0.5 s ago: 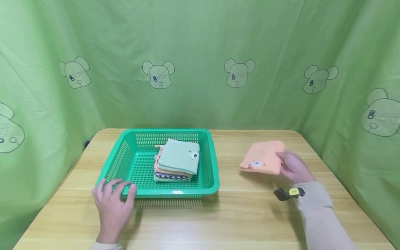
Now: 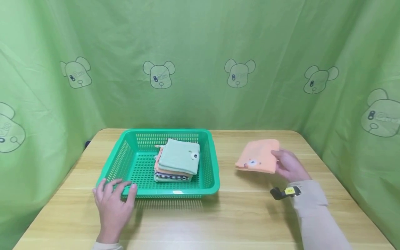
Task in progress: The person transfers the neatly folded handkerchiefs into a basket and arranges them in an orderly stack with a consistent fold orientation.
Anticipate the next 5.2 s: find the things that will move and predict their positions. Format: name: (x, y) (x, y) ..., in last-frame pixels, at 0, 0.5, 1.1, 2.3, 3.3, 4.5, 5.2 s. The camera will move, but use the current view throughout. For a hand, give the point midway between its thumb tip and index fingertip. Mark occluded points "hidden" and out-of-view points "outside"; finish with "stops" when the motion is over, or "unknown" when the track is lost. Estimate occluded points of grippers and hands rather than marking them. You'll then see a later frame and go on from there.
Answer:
folded orange bear handkerchief: (259, 156) (256, 155) (253, 154) (247, 149) (243, 147) (234, 147) (226, 145)

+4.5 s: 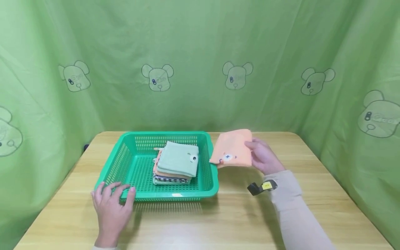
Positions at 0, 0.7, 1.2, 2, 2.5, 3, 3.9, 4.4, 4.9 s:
folded orange bear handkerchief: (233, 149) (225, 147) (220, 147) (217, 145) (210, 143) (204, 143) (194, 143) (188, 142) (182, 139)
right hand: (252, 139) (245, 138) (239, 137) (235, 134) (230, 133) (223, 132) (214, 133) (208, 133) (204, 132)

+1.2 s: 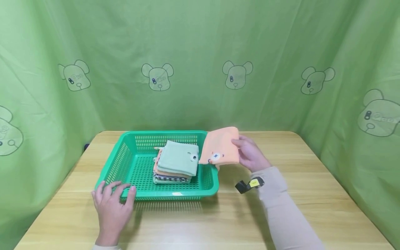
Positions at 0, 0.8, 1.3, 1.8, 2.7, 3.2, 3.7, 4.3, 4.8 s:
folded orange bear handkerchief: (220, 147) (217, 144) (210, 142) (204, 142) (194, 142) (188, 141) (182, 139) (172, 136) (176, 153)
right hand: (239, 137) (235, 133) (230, 132) (223, 131) (214, 132) (208, 133) (204, 132) (196, 132) (198, 147)

